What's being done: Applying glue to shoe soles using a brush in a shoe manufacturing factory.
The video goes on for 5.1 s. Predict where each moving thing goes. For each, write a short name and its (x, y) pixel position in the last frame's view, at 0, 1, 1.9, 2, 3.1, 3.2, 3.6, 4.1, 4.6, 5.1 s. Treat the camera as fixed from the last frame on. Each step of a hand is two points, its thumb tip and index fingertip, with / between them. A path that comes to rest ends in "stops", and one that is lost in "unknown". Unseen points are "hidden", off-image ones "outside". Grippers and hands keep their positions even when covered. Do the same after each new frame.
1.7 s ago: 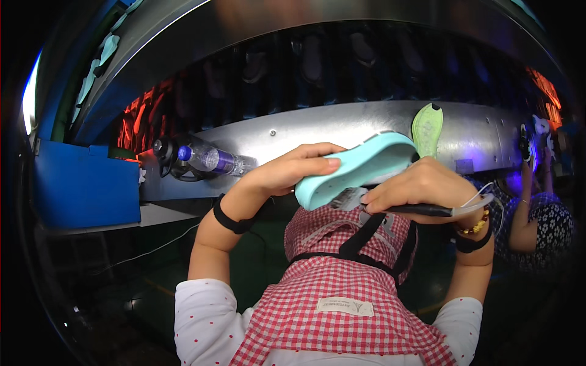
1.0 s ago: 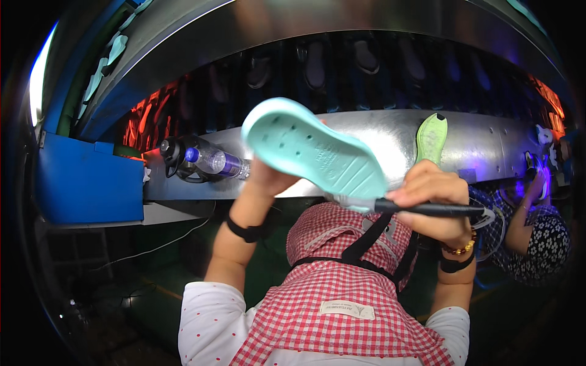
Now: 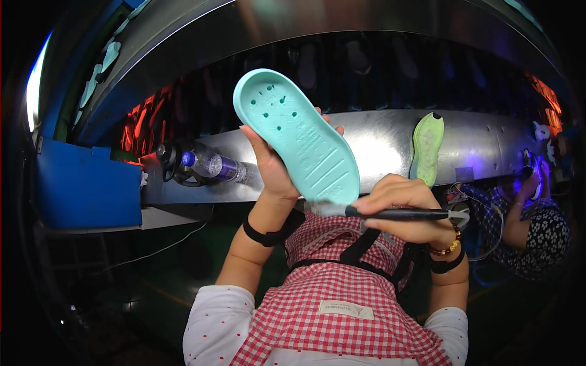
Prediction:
black glue brush with feed tube: (385, 212) (379, 188) (400, 195) (397, 206) (383, 148) (385, 147) (380, 151) (388, 136) (371, 173) (438, 136)
turquoise shoe sole: (300, 139) (322, 101) (357, 158) (352, 160) (354, 137) (353, 137) (340, 131) (332, 131) (323, 130) (117, 30)
left hand: (237, 128)/(301, 96) (269, 123)/(314, 103) (336, 143)/(352, 145) (333, 143)/(349, 146) (337, 137)/(351, 127) (336, 139)/(351, 129) (318, 133)/(333, 121) (310, 136)/(327, 123) (292, 134)/(316, 127) (100, 73)/(115, 40)
right hand: (373, 225)/(365, 211) (369, 199)/(360, 184) (395, 201)/(383, 193) (391, 209)/(380, 202) (363, 153)/(361, 153) (365, 150)/(363, 150) (362, 148)/(362, 142) (373, 127)/(373, 118) (361, 178)/(353, 167) (448, 142)/(442, 126)

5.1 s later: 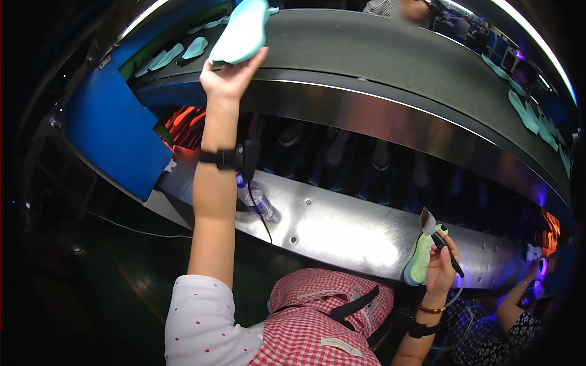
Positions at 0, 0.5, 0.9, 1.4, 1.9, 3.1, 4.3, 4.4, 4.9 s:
black glue brush with feed tube: (440, 242) (443, 261) (445, 266) (440, 270) (446, 268) (442, 262) (446, 259) (440, 258) (404, 234)
turquoise shoe sole: (242, 31) (215, 42) stops
turquoise shoe sole: hidden hidden hidden (540, 123) (540, 123) (535, 119) (341, 135) (332, 195) (368, 246)
left hand: (211, 57)/(238, 39) (258, 45)/(259, 43) (262, 48)/(259, 47) (328, 19)/(322, 17) (525, 117)/(529, 94) (531, 132)/(521, 108) (319, 165)/(349, 155) (303, 179)/(355, 184) (347, 213)/(386, 227)
right hand: (446, 248)/(446, 236) (438, 263)/(447, 256) (437, 276)/(441, 273) (436, 268)/(444, 264) (442, 265)/(450, 261) (439, 258)/(443, 254) (447, 265)/(450, 254) (441, 264)/(443, 253) (402, 234)/(402, 227)

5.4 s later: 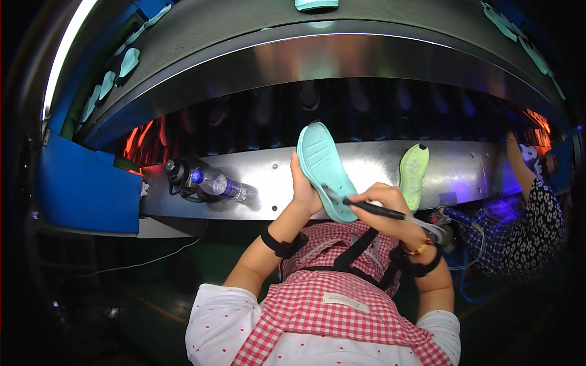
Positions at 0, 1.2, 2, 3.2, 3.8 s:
black glue brush with feed tube: (366, 206) (383, 195) (389, 221) (384, 178) (380, 214)
turquoise shoe sole: (326, 172) (299, 141) (363, 154) (329, 178) (310, 157)
left hand: (293, 154)/(331, 149) (244, 140)/(297, 110) (327, 147)/(354, 155) (284, 144)/(341, 141) (256, 139)/(318, 118)
right hand: (357, 211)/(354, 199) (375, 205)/(370, 192) (382, 232)/(374, 220) (368, 186)/(368, 173) (368, 213)/(364, 197)

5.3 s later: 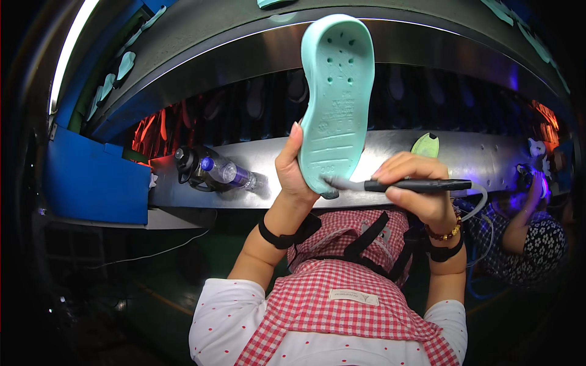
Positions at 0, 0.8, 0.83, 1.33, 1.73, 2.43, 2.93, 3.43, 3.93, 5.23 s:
black glue brush with feed tube: (398, 185) (404, 210) (403, 208) (406, 197) (393, 174) (364, 179) (424, 167) (416, 171) (419, 175) (375, 200)
turquoise shoe sole: hidden (369, 177) (368, 177) (355, 161) (363, 154) (340, 141) (170, 33) (140, 48) stops
turquoise shoe sole: (275, 3) (275, 3) (275, 3) (275, 3) (275, 3) (275, 3) (275, 3) outside (253, 133) (351, 174)
right hand: (384, 199)/(378, 186) (397, 217)/(383, 211) (399, 213)/(385, 207) (401, 207)/(390, 193) (388, 172)/(381, 165) (360, 185)/(360, 167) (449, 167)/(433, 157) (419, 178)/(418, 166) (423, 175)/(420, 164) (371, 206)/(363, 196)

